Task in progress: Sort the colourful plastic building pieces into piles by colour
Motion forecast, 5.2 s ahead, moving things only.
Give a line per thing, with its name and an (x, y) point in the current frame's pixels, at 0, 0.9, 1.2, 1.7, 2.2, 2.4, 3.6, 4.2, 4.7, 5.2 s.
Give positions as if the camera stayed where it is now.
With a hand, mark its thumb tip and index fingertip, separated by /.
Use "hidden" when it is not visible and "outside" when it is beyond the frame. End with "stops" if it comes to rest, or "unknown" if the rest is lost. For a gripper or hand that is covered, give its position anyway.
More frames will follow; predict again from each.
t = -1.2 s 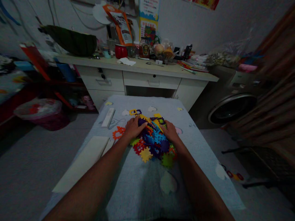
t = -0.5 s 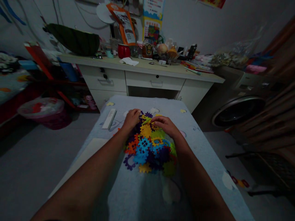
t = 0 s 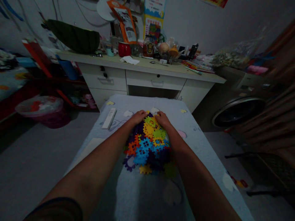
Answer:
left hand: (148, 115)/(147, 116) (145, 147)/(148, 128) (151, 150)/(151, 128) (148, 145)/(152, 133) (151, 154)/(158, 144) (143, 156)/(147, 142) (152, 144)/(156, 129) (147, 134)/(142, 114) (148, 137)/(143, 116) (157, 127)/(149, 108)
right hand: (155, 116)/(156, 113) (166, 162)/(170, 138) (163, 169)/(169, 138) (160, 146)/(168, 123) (154, 126)/(157, 112) (156, 130)/(159, 114) (159, 143)/(159, 136) (167, 123)/(171, 118) (154, 122)/(157, 116) (164, 115)/(161, 120)

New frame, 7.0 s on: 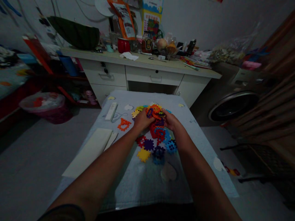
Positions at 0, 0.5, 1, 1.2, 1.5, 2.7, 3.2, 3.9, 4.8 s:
pile of colourful plastic building pieces: (155, 130) (153, 130) (151, 128) (152, 129) (152, 130) (152, 126) (149, 129) (149, 133) (147, 132)
left hand: (154, 118)/(149, 109) (145, 111)/(141, 108) (143, 119)/(140, 115) (145, 126)/(142, 120) (141, 155)/(136, 127) (137, 120)/(134, 116) (136, 117)/(134, 114) (136, 117)/(135, 113) (138, 118)/(133, 109)
right hand: (160, 108)/(158, 113) (161, 124)/(166, 113) (152, 128)/(151, 124) (157, 116)/(154, 116) (160, 106)/(160, 104) (155, 110)/(155, 113) (146, 105)/(145, 105) (141, 117)/(138, 117) (153, 111)/(151, 110)

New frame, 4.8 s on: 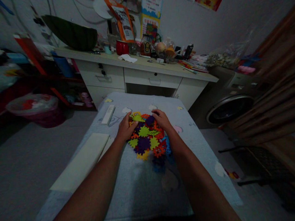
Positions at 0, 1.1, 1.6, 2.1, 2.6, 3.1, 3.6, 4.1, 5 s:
pile of colourful plastic building pieces: (147, 136) (145, 133) (147, 131) (146, 132) (147, 133) (147, 133) (144, 133) stops
left hand: (137, 121)/(132, 112) (137, 121)/(134, 113) (136, 121)/(135, 115) stops
right hand: (153, 114)/(151, 113) (154, 137)/(157, 125) (169, 113)/(164, 114) (158, 117)/(154, 114) (167, 115)/(165, 116) (158, 115)/(155, 111) (151, 171)/(153, 135) (148, 139)/(151, 124) (148, 119)/(146, 113)

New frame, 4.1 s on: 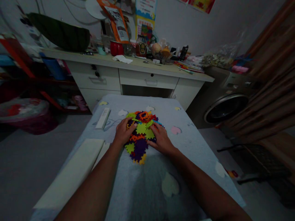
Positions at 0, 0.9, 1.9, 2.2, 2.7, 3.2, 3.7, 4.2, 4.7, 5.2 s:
light blue building piece: hidden hidden (167, 119) (178, 119) (176, 120) (176, 120) (176, 120) (176, 121) stops
right hand: (147, 143)/(149, 127) (145, 122)/(143, 116) (167, 123)/(166, 116) (181, 122)/(178, 116) (175, 123)/(177, 117) (175, 123)/(176, 117) (176, 122)/(176, 117) (176, 123)/(176, 117) (176, 125)/(177, 117) (176, 126)/(176, 118)

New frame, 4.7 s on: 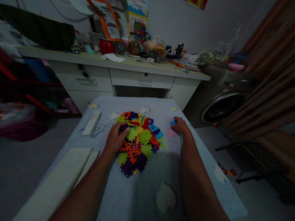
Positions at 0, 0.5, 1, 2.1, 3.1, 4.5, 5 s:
purple square building piece: hidden hidden hidden (155, 116) (144, 107) stops
right hand: (173, 127)/(174, 118) (173, 128)/(173, 119) (163, 123)/(162, 119) (158, 116)/(158, 114) (148, 109)/(148, 106) (152, 124)/(151, 121) (152, 123)/(152, 123)

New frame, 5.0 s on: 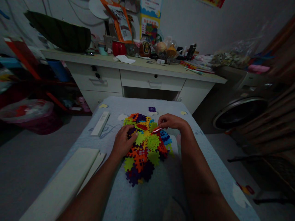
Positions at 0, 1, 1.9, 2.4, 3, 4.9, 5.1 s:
orange square building piece: (157, 130) (179, 119) stops
yellow building piece: hidden hidden hidden (148, 123) (151, 121) (176, 110) (176, 110)
right hand: (161, 128)/(160, 127) (180, 122)/(180, 119) (177, 119)/(179, 115) (151, 121)/(147, 120) (155, 120)/(154, 118) (178, 118)/(178, 116) (176, 118)/(179, 114)

